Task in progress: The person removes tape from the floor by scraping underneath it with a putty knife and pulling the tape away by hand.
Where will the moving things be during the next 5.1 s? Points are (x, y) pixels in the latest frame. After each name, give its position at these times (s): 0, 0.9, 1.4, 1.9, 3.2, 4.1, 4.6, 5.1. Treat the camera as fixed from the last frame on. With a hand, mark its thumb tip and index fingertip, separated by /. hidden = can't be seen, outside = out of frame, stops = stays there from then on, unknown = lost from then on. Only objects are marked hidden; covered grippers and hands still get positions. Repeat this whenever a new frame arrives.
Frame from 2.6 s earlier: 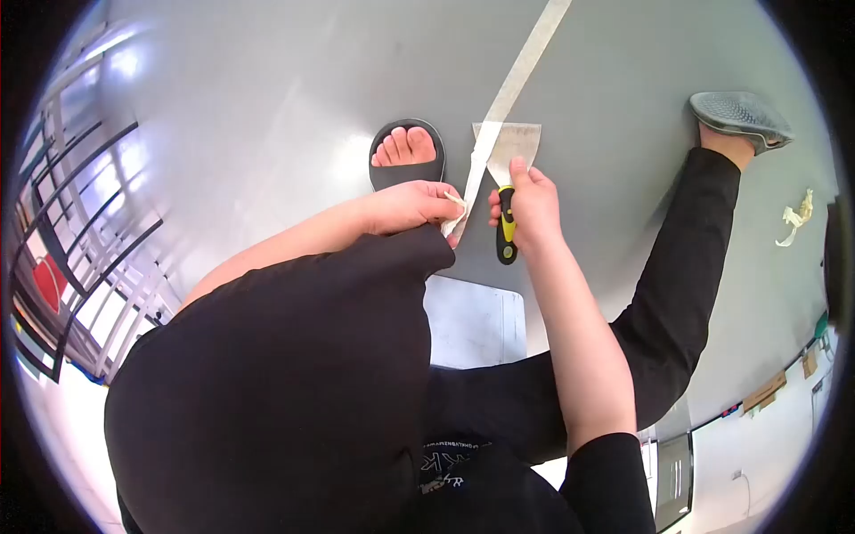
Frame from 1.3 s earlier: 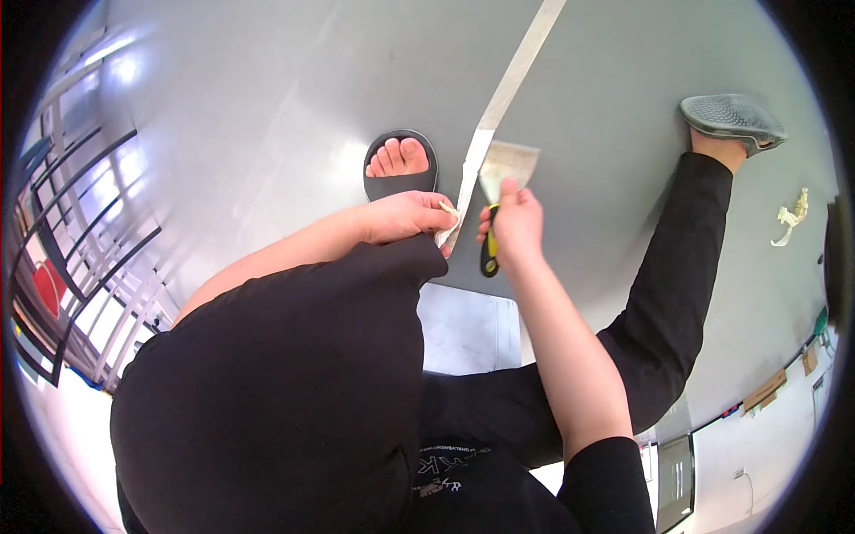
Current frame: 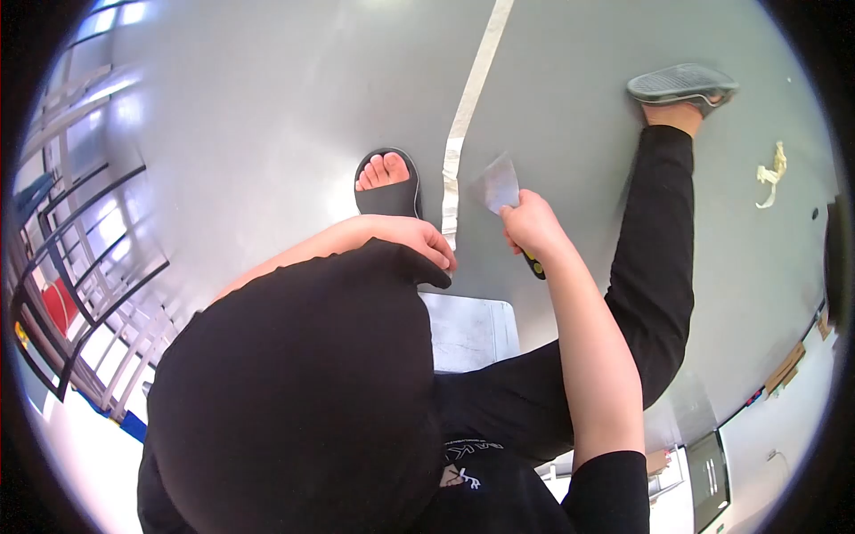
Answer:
putty knife with black and yellow handle: (512, 214) (633, 494) (703, 403) (537, 188) (531, 152) (538, 155) (524, 154) (524, 155)
left hand: (441, 267)/(453, 265) (288, 364)/(290, 338) (170, 448)/(154, 392) (189, 192)/(187, 166) (211, 154)/(180, 155) (218, 150)/(183, 155) stops
right hand: (502, 206)/(506, 212) (621, 494)/(637, 480) (688, 406)/(685, 395) (554, 205)/(570, 210) (562, 143)/(573, 138) (561, 149)/(569, 146) (558, 151)/(565, 147) (554, 152)/(562, 149)

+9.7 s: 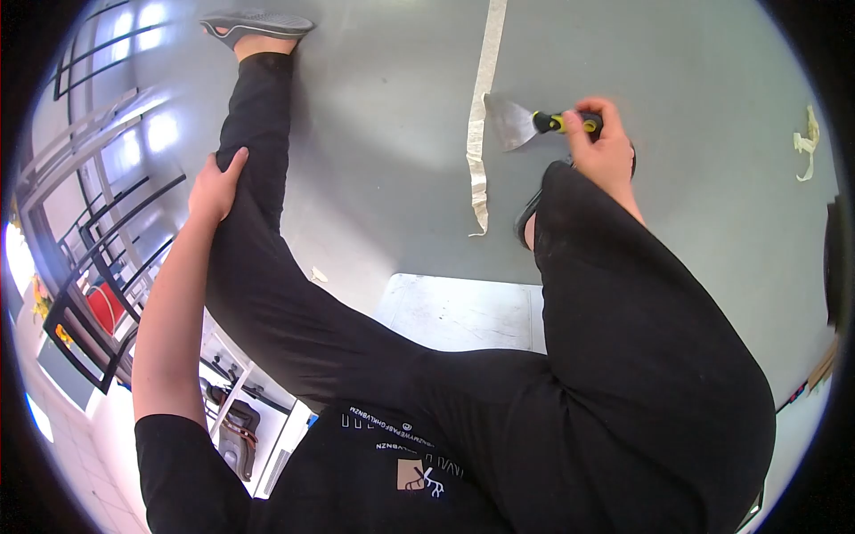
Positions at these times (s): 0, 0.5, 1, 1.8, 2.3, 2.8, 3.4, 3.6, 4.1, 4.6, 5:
putty knife with black and yellow handle: (541, 121) (561, 118) (543, 122) (541, 127) (539, 124) (557, 120) (559, 118) (540, 115) (541, 120) (558, 108) (536, 113)

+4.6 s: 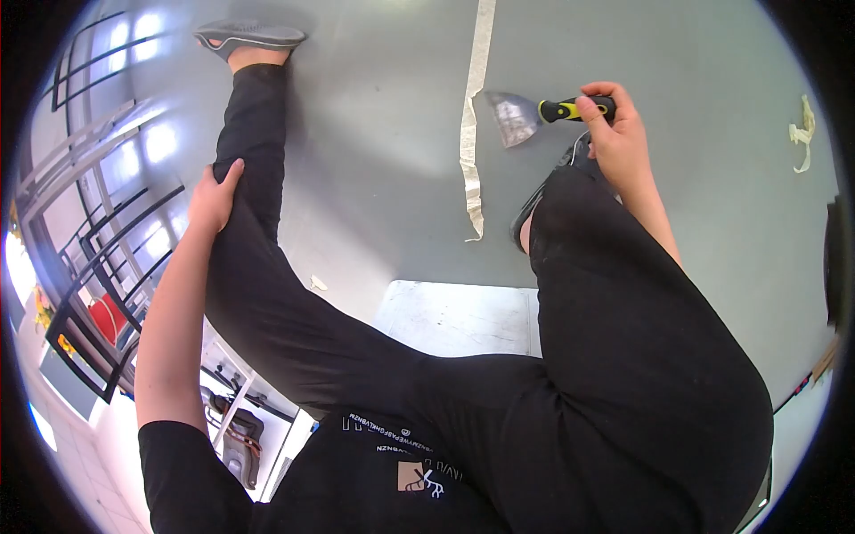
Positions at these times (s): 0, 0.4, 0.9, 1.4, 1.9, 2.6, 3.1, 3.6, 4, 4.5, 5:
putty knife with black and yellow handle: (548, 111) (526, 116) (535, 116) (523, 112) (537, 109) (530, 116) (533, 112) (533, 113) (533, 114) (539, 112) (524, 109)
right hand: (571, 106)/(576, 98) (567, 103)/(574, 92) (566, 106)/(571, 97) (559, 100)/(564, 88) (562, 99)/(567, 92) (563, 103)/(570, 94) (557, 106)/(563, 93) (557, 106)/(563, 94) (566, 103)/(572, 93) (564, 105)/(568, 94) (555, 109)/(559, 103)

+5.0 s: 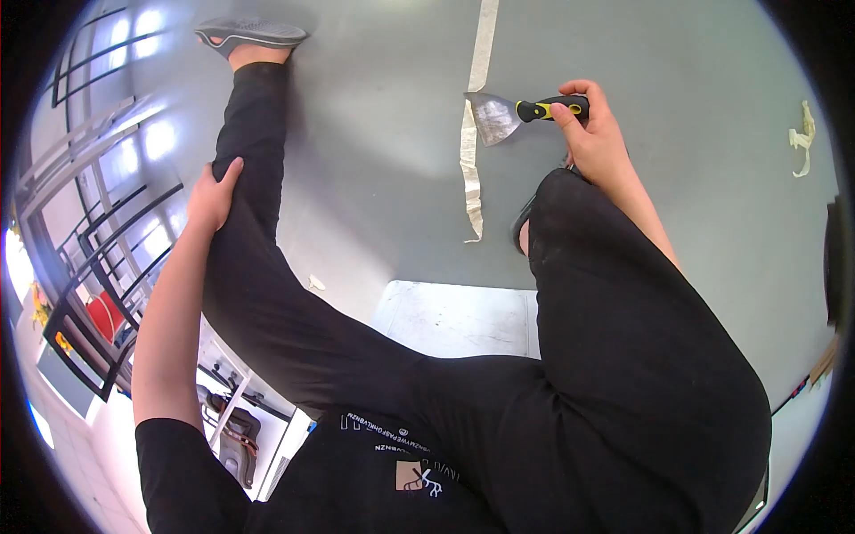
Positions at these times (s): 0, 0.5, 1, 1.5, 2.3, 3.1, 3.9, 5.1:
putty knife with black and yellow handle: (525, 111) (538, 112) (526, 117) (554, 105) (528, 121) (542, 111) (523, 114) (542, 114)
right hand: (556, 111)/(560, 105) (561, 108)/(566, 93) (558, 113)/(562, 105) (577, 103)/(579, 94) (565, 108)/(567, 97) (573, 107)/(576, 97) (555, 101)/(554, 89) (559, 110)/(562, 98)

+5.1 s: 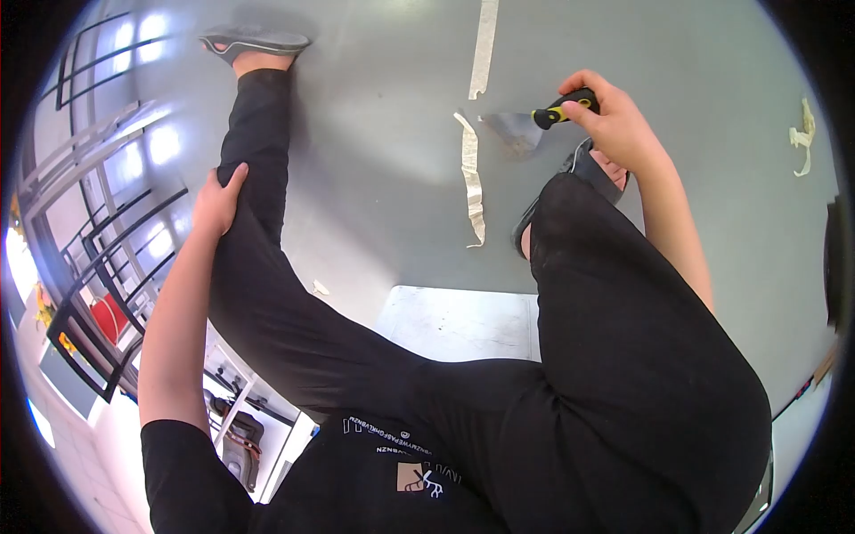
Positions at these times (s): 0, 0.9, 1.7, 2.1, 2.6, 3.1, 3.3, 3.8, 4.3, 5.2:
putty knife with black and yellow handle: (541, 119) (521, 131) (535, 117) (535, 118) (539, 141) (533, 181) (537, 190) (565, 200) (585, 178) (602, 139)
piece of white masking tape: (472, 178) (472, 178) (472, 178) (480, 165) (443, 151) (435, 193) (430, 195) (439, 110) (725, 241) (725, 241)
right hand: (558, 114)/(561, 102) (552, 123)/(550, 110) (553, 122)/(553, 110) (556, 121)/(557, 109) (591, 124)/(580, 123) (589, 164)/(577, 162) (591, 178)/(581, 175) (612, 195)/(603, 190) (619, 186)/(612, 179) (626, 160)/(627, 150)

